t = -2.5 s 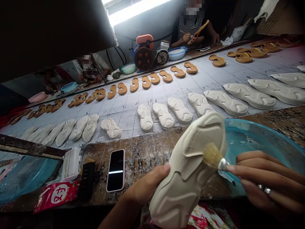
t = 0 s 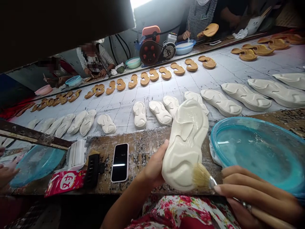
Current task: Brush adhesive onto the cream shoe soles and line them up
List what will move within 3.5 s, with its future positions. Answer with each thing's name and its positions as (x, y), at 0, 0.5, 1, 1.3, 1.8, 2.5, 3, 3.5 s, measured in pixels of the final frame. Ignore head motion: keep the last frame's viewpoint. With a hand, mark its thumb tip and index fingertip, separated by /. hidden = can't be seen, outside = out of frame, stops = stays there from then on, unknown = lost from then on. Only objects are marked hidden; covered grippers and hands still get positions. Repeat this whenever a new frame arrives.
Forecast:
wooden-handled brush: (236, 201) (251, 178) (261, 162) (225, 157) (217, 191) (181, 202) (215, 208) (244, 143)
cream shoe sole: (186, 145) (149, 142) (167, 149) (170, 153) (168, 138) (154, 145) (157, 153) (177, 165)
left hand: (168, 140)/(193, 146) (160, 143)/(168, 136) (162, 138)/(178, 140) (169, 148)/(185, 158) (174, 153)/(187, 144) (142, 136)/(162, 128) (166, 134)/(186, 135) (167, 144)/(189, 146)

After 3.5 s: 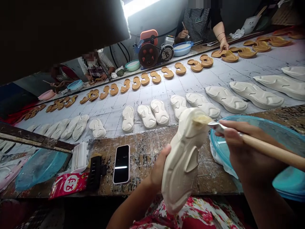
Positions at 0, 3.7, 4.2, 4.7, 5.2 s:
wooden-handled brush: (248, 140) (241, 213) (240, 209) (240, 204) (239, 200)
cream shoe sole: (183, 160) (92, 125) stops
cream shoe sole: (146, 116) (206, 160) (167, 156) (186, 145) (188, 144)
left hand: (171, 144)/(193, 145) (187, 153)/(211, 159) (157, 150)/(179, 153) (170, 148)/(191, 158) (175, 152)/(191, 165)
right hand: (219, 138)/(217, 128) (234, 205)/(224, 198) unknown

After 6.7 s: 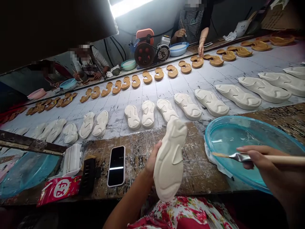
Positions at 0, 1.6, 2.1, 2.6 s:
wooden-handled brush: (264, 159) hidden (197, 219) (212, 168)
cream shoe sole: (170, 159) (150, 154) (154, 155) (167, 157)
left hand: (168, 142)/(189, 148) (137, 134)/(158, 131) (158, 136)/(171, 134) (157, 141)/(178, 144)

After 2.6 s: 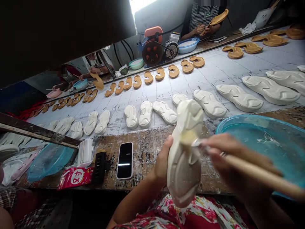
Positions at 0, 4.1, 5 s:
wooden-handled brush: (241, 165) hidden (228, 204)
cream shoe sole: (185, 153) (105, 119) (105, 119)
cream shoe sole: (145, 113) (191, 137) (192, 132)
left hand: (174, 136)/(197, 140) (176, 138)/(197, 144) (183, 143)/(195, 144)

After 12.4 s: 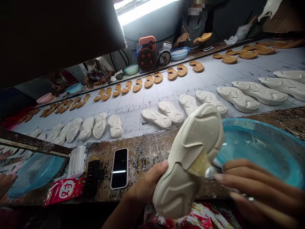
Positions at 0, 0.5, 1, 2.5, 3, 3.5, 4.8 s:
wooden-handled brush: (238, 192) (289, 156) (265, 189) hidden hidden (238, 165) (176, 208)
cream shoe sole: (188, 162) (172, 151) (187, 144) (170, 153) (159, 164) (172, 162) (156, 149)
left hand: (168, 165)/(186, 169) (163, 147)/(182, 151) (175, 144)/(192, 148) (153, 144)/(174, 147) (143, 147)/(164, 147) (163, 148)/(179, 156) (140, 139)/(155, 132)
right hand: (220, 202)/(212, 189) (250, 156)/(247, 158) (242, 190)/(229, 180) unknown

